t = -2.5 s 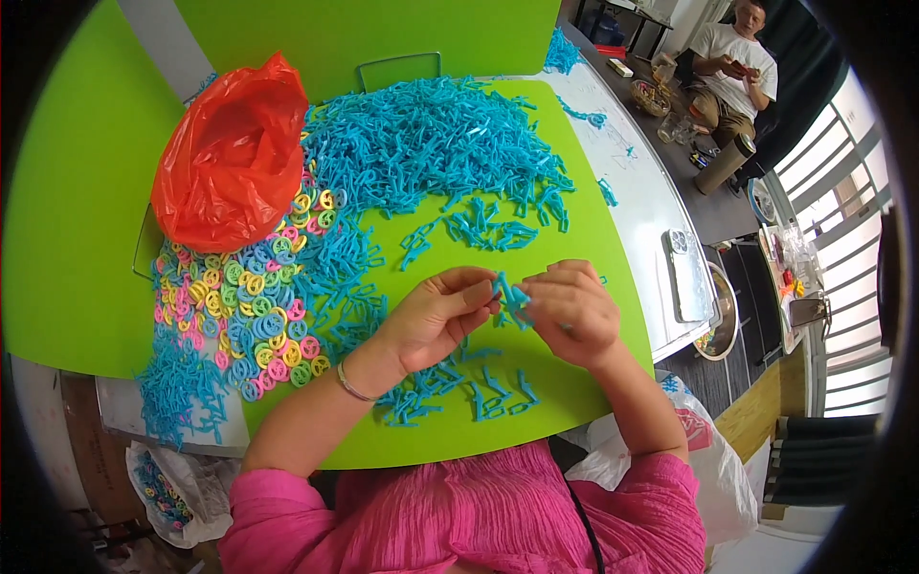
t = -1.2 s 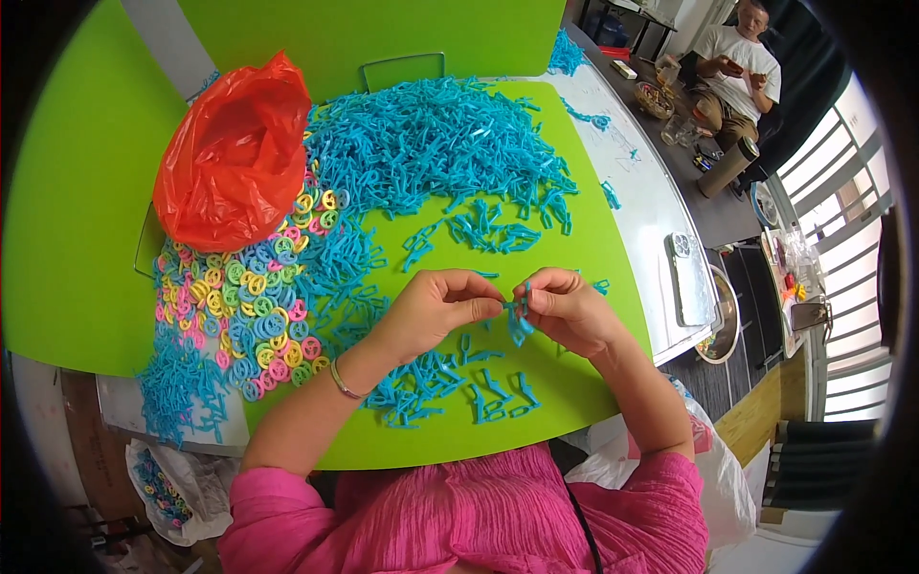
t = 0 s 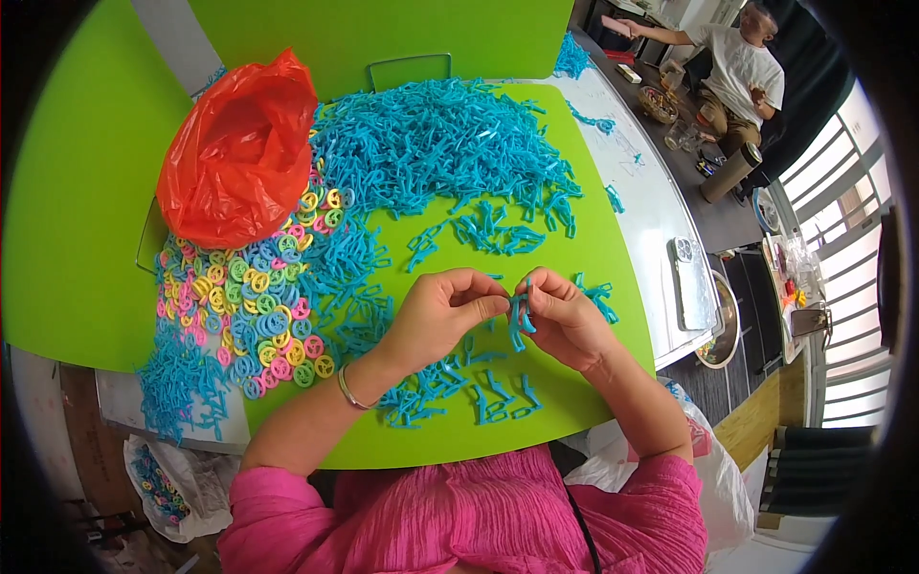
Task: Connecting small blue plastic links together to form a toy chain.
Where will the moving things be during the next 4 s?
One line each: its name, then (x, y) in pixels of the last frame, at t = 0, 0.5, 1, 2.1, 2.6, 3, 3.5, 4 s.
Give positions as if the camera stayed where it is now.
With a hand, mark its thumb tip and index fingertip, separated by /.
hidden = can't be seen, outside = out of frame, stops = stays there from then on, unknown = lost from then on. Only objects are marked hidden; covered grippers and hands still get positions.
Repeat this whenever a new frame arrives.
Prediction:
bunch of blue plastic links: (520, 320) (516, 333) (516, 339) (264, 347) hidden hidden hidden hidden
bunch of blue plastic links: hidden hidden hidden hidden (574, 289) (493, 333) (466, 342) (440, 341)
left hand: (503, 305)/(503, 299) (501, 316)/(496, 312) (501, 323)/(497, 317) (251, 352)/(251, 338) (199, 357)/(190, 346) (476, 331)/(492, 314) (462, 333)/(478, 309) (469, 348)/(483, 330)
right hand: (535, 290)/(531, 286) (532, 300)/(529, 299) (526, 311)/(523, 312) (584, 284)/(579, 262) (594, 295)/(591, 281) (525, 321)/(517, 306) (483, 326)/(480, 317) (522, 192)/(530, 184)

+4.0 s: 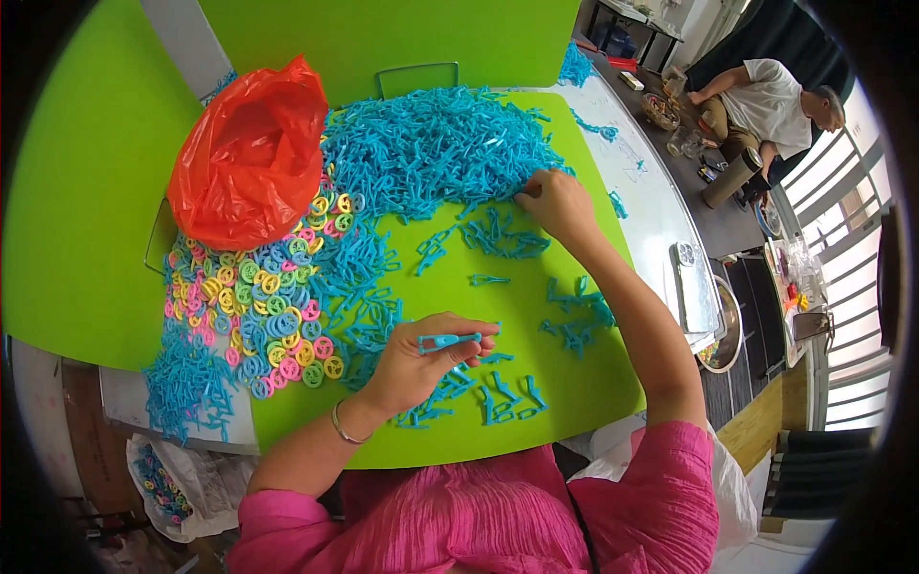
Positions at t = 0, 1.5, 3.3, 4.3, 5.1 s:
bunch of blue plastic links: (448, 342) (444, 308) (474, 316) (421, 324) hidden
left hand: (477, 348)/(490, 331) (468, 321)/(479, 312) (463, 331)/(457, 329) (400, 346)/(406, 336) (233, 352)/(224, 338)
right hand: (526, 198)/(534, 190) (510, 306)/(496, 272) (486, 313)/(482, 319) (489, 325)/(479, 317) (597, 259)/(591, 264)

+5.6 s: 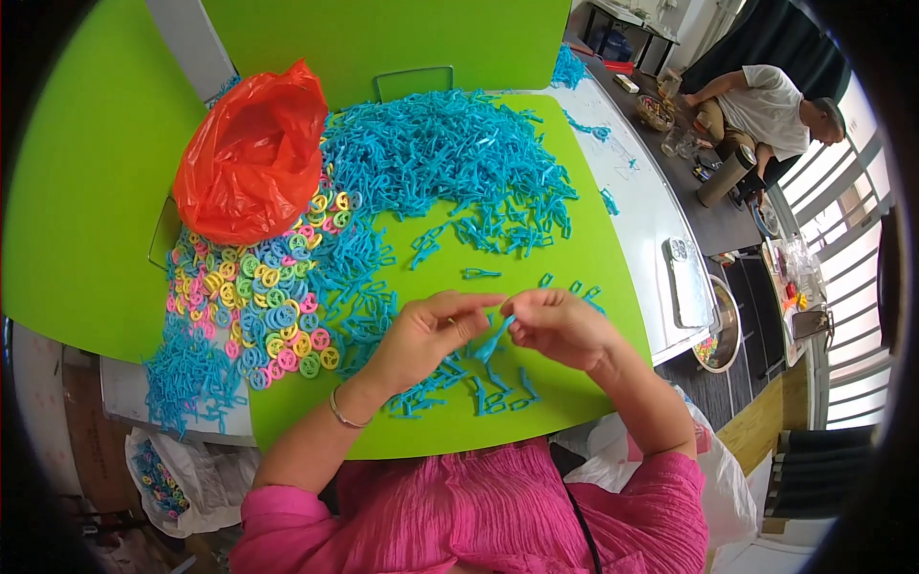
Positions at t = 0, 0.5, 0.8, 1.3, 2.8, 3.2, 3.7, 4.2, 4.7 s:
bunch of blue plastic links: (492, 342) (449, 360) (472, 344) (485, 319) (481, 331) (473, 337) (468, 342) (220, 367) hidden
left hand: (483, 332)/(495, 303) (461, 342)/(479, 330) (460, 334)/(475, 323) (458, 326)/(466, 315) (458, 325)/(463, 317) (462, 330)/(463, 325) (458, 330)/(459, 325) (201, 356)/(199, 342) (245, 308)/(241, 291)
right hand: (523, 301)/(513, 304) (522, 230)/(520, 226) (522, 221)/(523, 211) (531, 212)/(524, 204) (495, 306)/(485, 300) (490, 313)/(486, 309) (488, 324)/(484, 318) (546, 291)/(539, 279) (562, 281)/(560, 267)

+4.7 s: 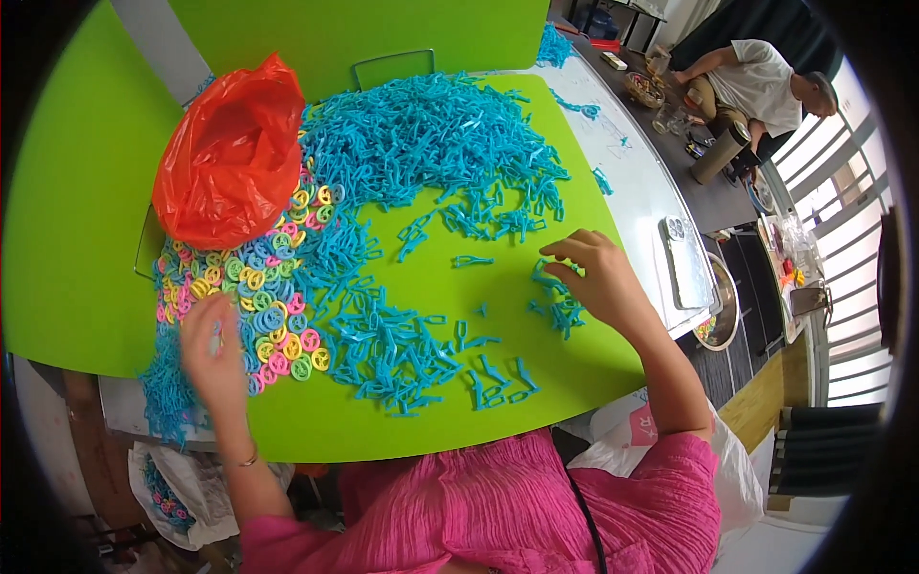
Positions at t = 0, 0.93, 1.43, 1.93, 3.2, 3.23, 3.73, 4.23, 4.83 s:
bunch of blue plastic links: hidden (511, 293) (528, 313) (520, 323) (510, 307) (510, 307) (501, 289) (493, 297) (482, 305)
left hand: (230, 314)/(225, 297) (490, 290)/(492, 263) (492, 316)/(496, 309) (493, 314)/(499, 310) (482, 297)/(490, 296) (482, 296)/(490, 295) (470, 283)/(476, 279) (466, 277)/(472, 273) (473, 285)/(476, 282)
right hand: (559, 267)/(555, 253) (532, 310)/(528, 310) (546, 197)/(536, 192) (542, 183)/(531, 178) (534, 175)/(528, 175) (536, 177)/(528, 176) (521, 244)/(509, 235) (514, 276)/(499, 265) (510, 274)/(498, 271)

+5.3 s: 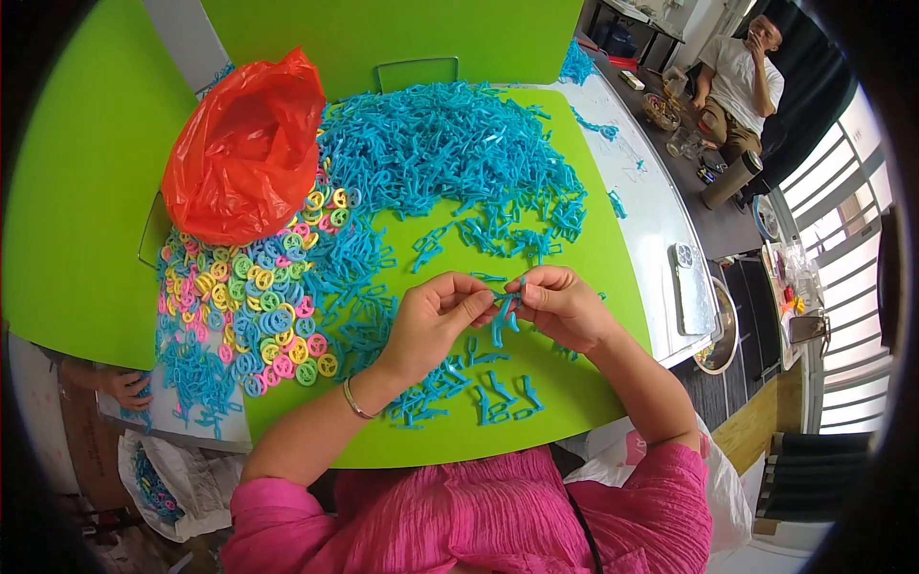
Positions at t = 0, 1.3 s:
bunch of blue plastic links: (504, 316) (509, 338)
left hand: (484, 297)/(489, 297) (499, 330)/(499, 321)
right hand: (530, 287)/(519, 284) (520, 312)/(513, 309)

